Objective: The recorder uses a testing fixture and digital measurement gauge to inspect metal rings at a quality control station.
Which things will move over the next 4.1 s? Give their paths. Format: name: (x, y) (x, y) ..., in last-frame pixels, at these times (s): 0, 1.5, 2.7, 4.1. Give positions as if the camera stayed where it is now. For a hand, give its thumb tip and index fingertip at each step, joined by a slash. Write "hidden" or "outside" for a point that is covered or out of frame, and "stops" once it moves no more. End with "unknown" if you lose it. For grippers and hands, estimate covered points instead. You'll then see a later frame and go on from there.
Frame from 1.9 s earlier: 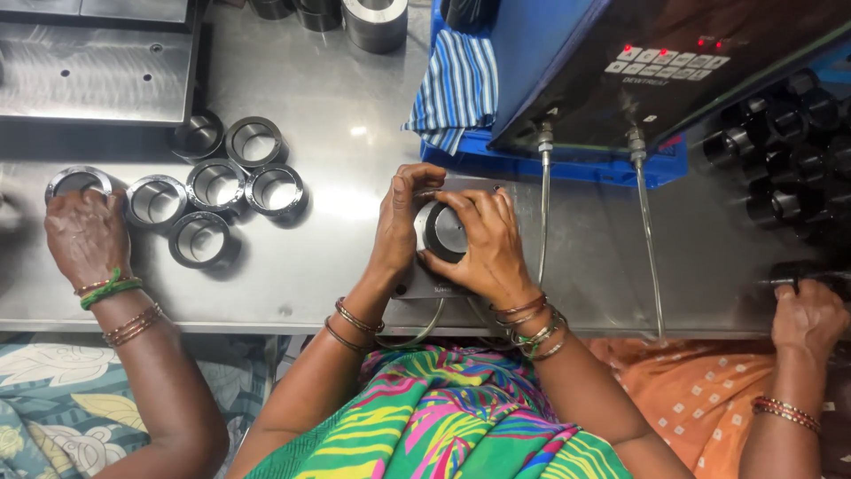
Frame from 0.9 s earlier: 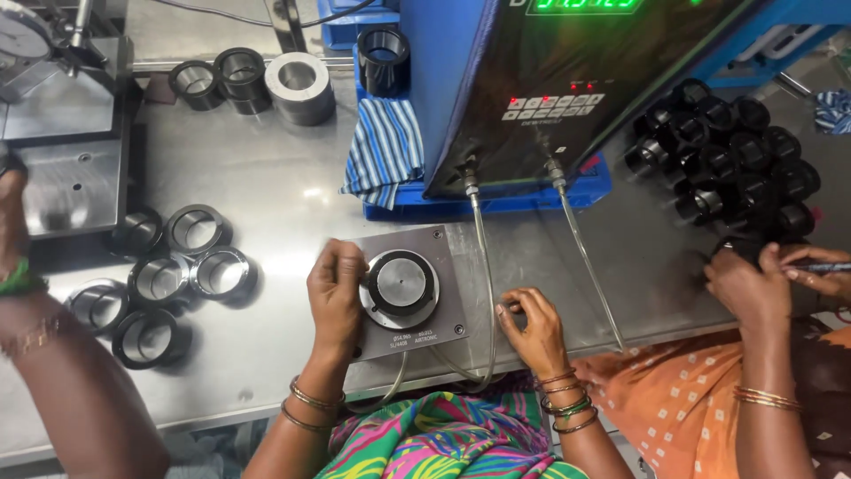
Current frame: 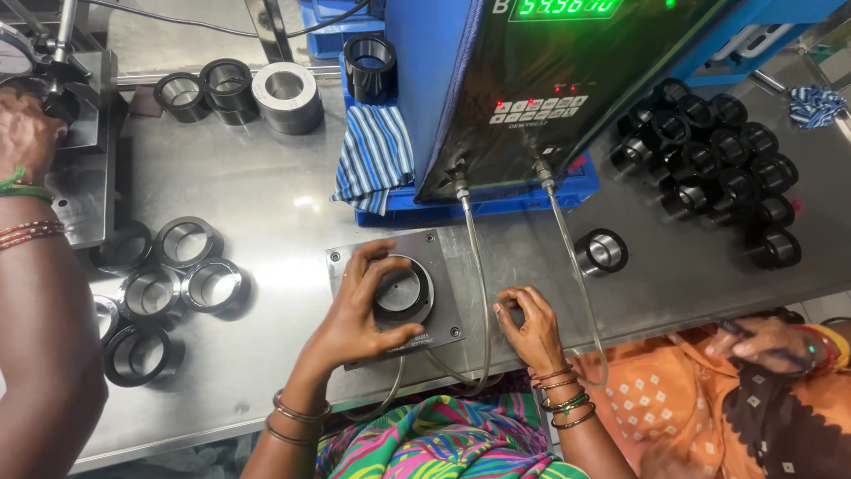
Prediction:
black metal ring: (400, 290) (403, 285) (276, 256) (265, 255)
black metal ring: (601, 251) (559, 275) (559, 275) (392, 289)
left hand: (418, 331)/(406, 265) (424, 321)/(399, 252) (309, 259)/(267, 234) (334, 250)/(354, 235)
right hand: (497, 306)/(504, 297) (533, 278)/(558, 259) (528, 280)/(567, 253) (471, 252)/(484, 232)

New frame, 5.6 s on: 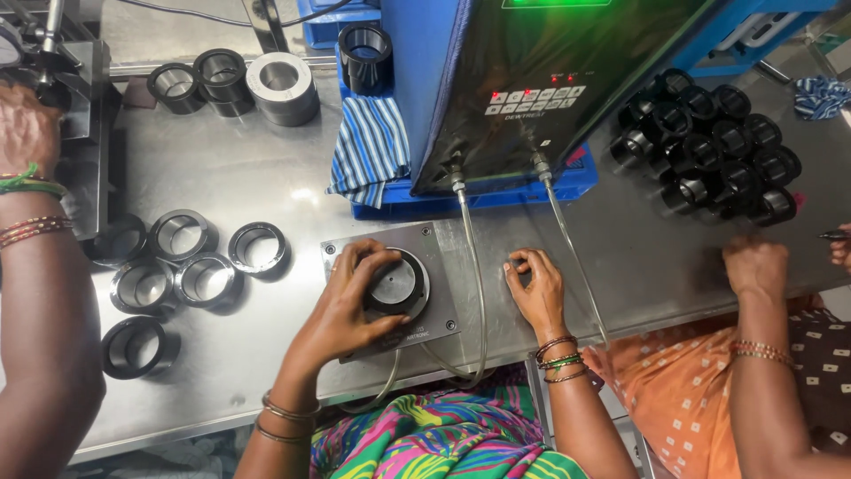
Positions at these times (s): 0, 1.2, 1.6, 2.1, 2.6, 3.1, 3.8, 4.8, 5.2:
black metal ring: (395, 282) (274, 319) (264, 300) stops
black metal ring: hidden hidden hidden hidden hidden hidden hidden (626, 223) (601, 217)
left hand: (403, 323)/(390, 255) (304, 317)/(271, 300) (360, 218)/(358, 206) (395, 212)/(390, 210) stops
right hand: (506, 266)/(514, 257) (505, 266)/(513, 255) (508, 263)/(515, 256) (508, 262)/(515, 252) (505, 260)/(513, 250) (508, 260)/(515, 250) (508, 260)/(515, 251) (523, 255)/(528, 251) (577, 225)/(626, 202)

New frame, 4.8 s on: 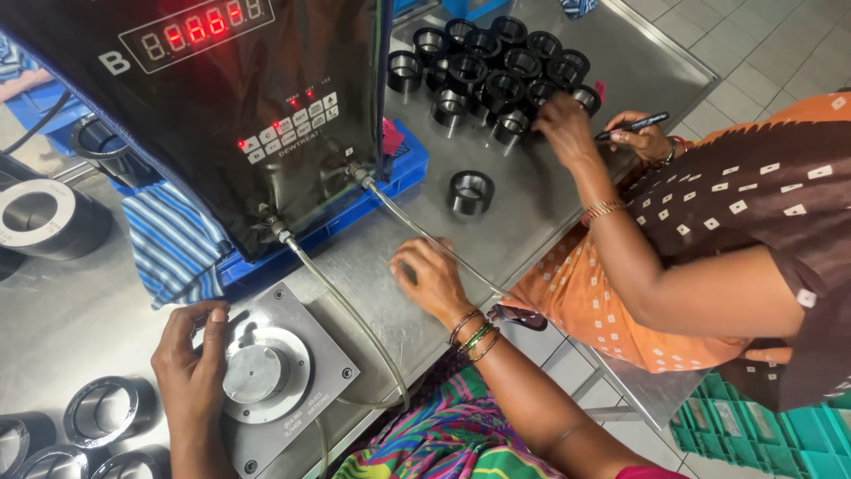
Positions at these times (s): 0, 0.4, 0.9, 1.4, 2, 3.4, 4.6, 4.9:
black metal ring: (469, 193) (450, 196) (436, 216) (421, 265) (315, 354) (259, 369) (241, 385) (243, 390)
left hand: (219, 310)/(220, 307) (220, 311)/(220, 308) (220, 309)/(219, 305) (219, 308)/(220, 304) (221, 310)/(221, 306) (156, 344)/(196, 315) (285, 404)/(237, 359) (303, 392)/(226, 348)
right hand: (396, 269)/(398, 264) (436, 212)/(465, 171) (417, 237)/(438, 196) (402, 289)/(416, 240) (302, 393)/(291, 320) (383, 256)/(388, 251) (378, 265)/(381, 258) (381, 266)/(383, 258)

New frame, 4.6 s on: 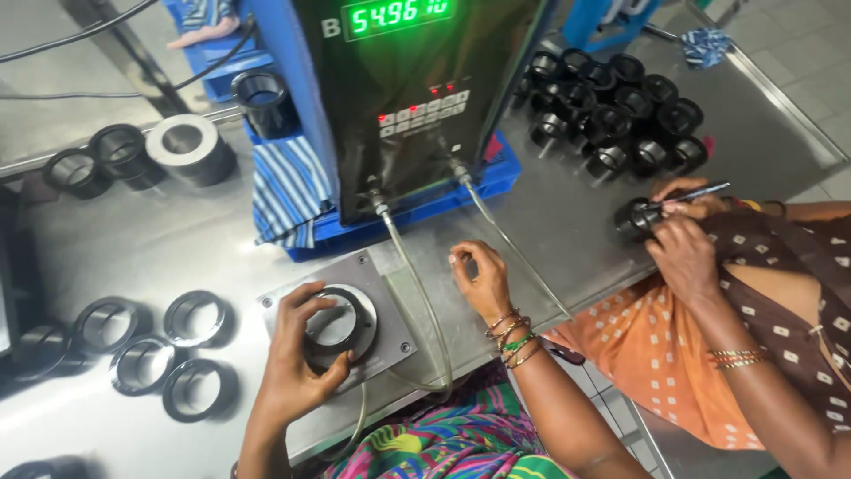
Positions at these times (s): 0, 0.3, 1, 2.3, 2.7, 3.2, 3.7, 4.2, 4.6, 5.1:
black metal ring: (197, 319) (197, 319) (197, 319) (187, 332) (148, 383) (85, 415) stops
black metal ring: (198, 390) (198, 390) (198, 390) (198, 390) (142, 457) outside stops
black metal ring: (332, 321) (333, 325) (277, 345) outside stops
black metal ring: (144, 365) (144, 365) (144, 365) hidden (72, 417) (7, 456) stops
left hand: (352, 353)/(325, 300) (367, 348)/(316, 289) (350, 338)/(305, 292) (186, 335)/(153, 329) (137, 379)/(122, 361) (183, 349)/(156, 329) (226, 300)/(264, 270) (217, 305)/(259, 271) (280, 299)/(282, 278) (361, 348)/(298, 296)
right hand: (452, 256)/(456, 250) (454, 257)/(458, 250) (450, 261)/(453, 254) (461, 260)/(466, 253) (504, 245)/(542, 217) (495, 255)/(526, 234) (353, 339)/(370, 285) (315, 376)/(320, 290) (444, 253)/(452, 249) (446, 258)/(451, 251)

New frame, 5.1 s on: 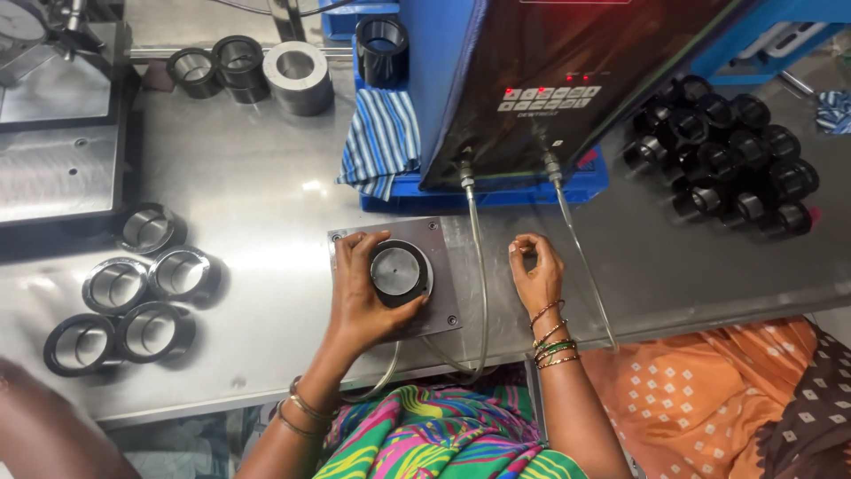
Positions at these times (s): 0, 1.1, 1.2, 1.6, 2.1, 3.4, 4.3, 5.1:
blue striped cloth: (380, 141) (380, 141) (380, 141) (380, 141) (380, 141) (403, 281) (373, 321) (413, 233)
left hand: (422, 299)/(384, 232) (425, 300)/(408, 246) (423, 295)/(400, 239) (296, 285)/(252, 254) (373, 149)/(339, 123) (408, 195)/(426, 233) (426, 364)/(419, 315) (322, 279)/(353, 242)
right hand: (513, 245)/(520, 239) (511, 250)/(517, 245) (511, 250)/(517, 244) (508, 250)/(515, 245) (513, 251)/(520, 246) (482, 309)/(426, 275) (503, 271)/(486, 269) (406, 261)/(389, 216)

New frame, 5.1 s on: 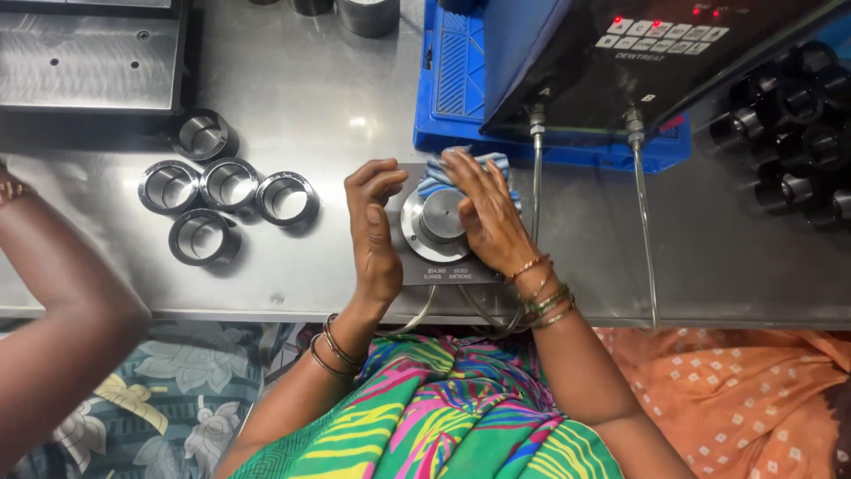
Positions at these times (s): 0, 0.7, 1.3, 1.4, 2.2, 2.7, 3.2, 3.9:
blue striped cloth: (468, 177) (467, 252) (432, 189) (441, 190) (457, 276) (411, 145) (469, 86) (469, 86)
left hand: (372, 209)/(406, 176) (354, 202)/(403, 175) (339, 205)/(370, 164) (341, 204)/(372, 165) (382, 282)/(407, 216) (359, 67)/(407, 104) unknown
right hand: (460, 205)/(444, 156) (463, 259)/(461, 240) (421, 161)/(426, 158) (438, 150)/(441, 157) (473, 258)/(447, 251) (484, 366)/(457, 343) (568, 308)/(553, 302) (554, 302)/(548, 298)

